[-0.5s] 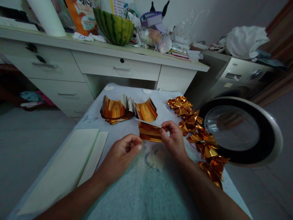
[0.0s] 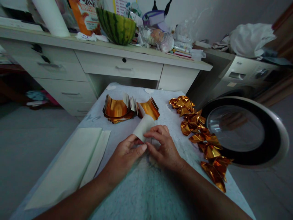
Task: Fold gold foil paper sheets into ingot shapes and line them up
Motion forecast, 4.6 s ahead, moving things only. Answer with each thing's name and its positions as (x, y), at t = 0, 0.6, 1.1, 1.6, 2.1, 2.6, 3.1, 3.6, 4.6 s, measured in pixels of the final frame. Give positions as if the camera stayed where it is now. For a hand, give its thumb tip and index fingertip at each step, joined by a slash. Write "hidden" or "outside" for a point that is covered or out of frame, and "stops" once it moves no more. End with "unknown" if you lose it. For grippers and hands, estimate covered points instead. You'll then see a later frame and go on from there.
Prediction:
gold foil paper sheet with white back: (144, 129) (146, 136) (146, 143) (146, 147) (150, 145) (148, 145) (144, 143) stops
left hand: (147, 145)/(148, 137) (140, 138)/(142, 135) (135, 139)/(136, 137) (136, 146)/(143, 145) (141, 152)/(148, 148) (141, 152)/(149, 148) (138, 149)/(143, 146) (135, 142)/(140, 146) (137, 146)/(130, 141)
right hand: (147, 143)/(144, 137) (158, 129)/(158, 126) (153, 136)/(158, 131) (156, 141)/(158, 139) (161, 156)/(154, 146) (157, 155)/(149, 152) (151, 151)/(149, 152) (148, 145)/(151, 147) (150, 144)/(151, 145)

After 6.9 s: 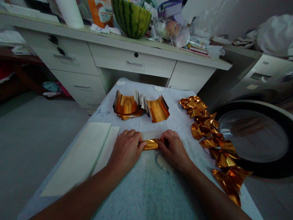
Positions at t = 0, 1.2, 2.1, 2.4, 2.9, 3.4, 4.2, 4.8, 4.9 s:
left hand: (143, 142)/(140, 144) (146, 162)/(151, 149) (146, 162)/(152, 151) (145, 162)/(152, 151) (145, 163)/(152, 151) (144, 163)/(152, 151) (144, 160)/(150, 149) (144, 162)/(149, 149) (144, 163)/(149, 150)
right hand: (160, 142)/(160, 143) (161, 142)/(161, 144) (161, 142)/(160, 144) (161, 142)/(161, 144) (161, 142)/(161, 144) (161, 143)/(161, 144) (166, 142)/(166, 141) (159, 149)/(154, 150) (158, 148)/(154, 149)

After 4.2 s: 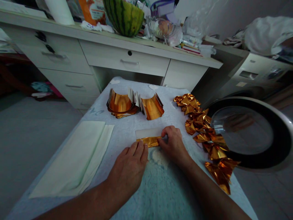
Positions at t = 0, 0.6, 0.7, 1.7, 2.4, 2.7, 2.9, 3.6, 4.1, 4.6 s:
left hand: (140, 157)/(146, 146) (139, 159)/(145, 146) (139, 160)/(144, 147) (133, 163)/(141, 150) (132, 163)/(140, 151) (132, 163)/(143, 151) (133, 163)/(143, 151) (131, 162)/(140, 151) (132, 161)/(140, 152) (136, 155)/(141, 151)
right hand: (161, 139)/(161, 137) (154, 146)/(149, 147) (153, 145)/(149, 146) (150, 145)/(150, 131) (162, 143)/(163, 125) (168, 143)/(165, 124) (169, 142)/(164, 129) (144, 148)/(148, 143) (155, 146)/(152, 137) (163, 143)/(157, 141)

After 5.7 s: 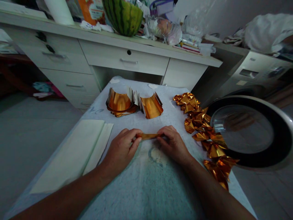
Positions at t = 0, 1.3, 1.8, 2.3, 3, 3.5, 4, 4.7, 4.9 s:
gold foil paper sheet with white back: (148, 136) (150, 142) (150, 143) (149, 144) (150, 148) (151, 141) (148, 138) stops
left hand: (139, 138)/(142, 135) (141, 141)/(140, 144) (142, 140)/(139, 143) (142, 140)/(142, 142) (144, 143)/(145, 144) (139, 140)/(140, 141) (140, 142)/(145, 138) (145, 153)/(148, 150) (145, 149)/(147, 151)
right hand: (158, 138)/(156, 137) (156, 140)/(156, 139) (156, 141)/(156, 139) (155, 144)/(155, 143) (153, 143)/(153, 145) (160, 137)/(160, 136) (161, 143)/(155, 144) (152, 149)/(149, 149) (153, 149)/(152, 149)

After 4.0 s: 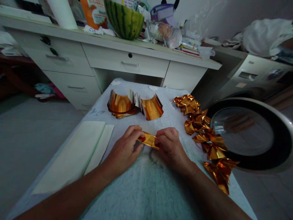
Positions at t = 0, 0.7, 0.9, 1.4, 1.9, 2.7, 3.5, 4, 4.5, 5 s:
left hand: (140, 144)/(145, 140) (145, 154)/(149, 152) (146, 151)/(147, 153) (146, 147)/(146, 152) (145, 146)/(144, 150) (145, 145)/(144, 149) (145, 146)/(151, 147) (144, 147)/(151, 146) (143, 147)/(150, 146) (141, 148)/(151, 147)
right hand: (161, 145)/(155, 146) (153, 151)/(150, 151) (153, 151)/(152, 151) (153, 148)/(153, 149) (152, 147)/(154, 148) (154, 145)/(154, 148) (152, 145)/(153, 145) (150, 146)/(154, 135) (157, 147)/(156, 133) (153, 144)/(158, 133)

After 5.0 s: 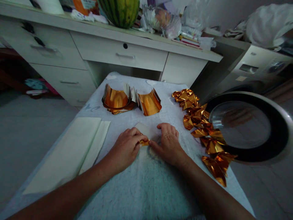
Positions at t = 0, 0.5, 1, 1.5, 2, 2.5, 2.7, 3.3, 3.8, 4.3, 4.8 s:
left hand: (139, 144)/(149, 142) (135, 134)/(134, 127) (135, 130)/(132, 125) (139, 134)/(132, 124) (139, 143)/(146, 136) (139, 143)/(144, 143) (143, 147)/(147, 150) (143, 150)/(146, 155) (142, 150)/(143, 152) (140, 148)/(140, 153) (140, 147)/(139, 151)
right hand: (151, 140)/(157, 129) (151, 141)/(156, 128) (154, 136)/(159, 122) (155, 132)/(158, 136) (157, 132)/(162, 127) (156, 135)/(155, 134) (156, 137)/(153, 137) (159, 148)/(151, 147) (151, 149)/(147, 149) (149, 146)/(150, 149) (149, 144)/(151, 148)

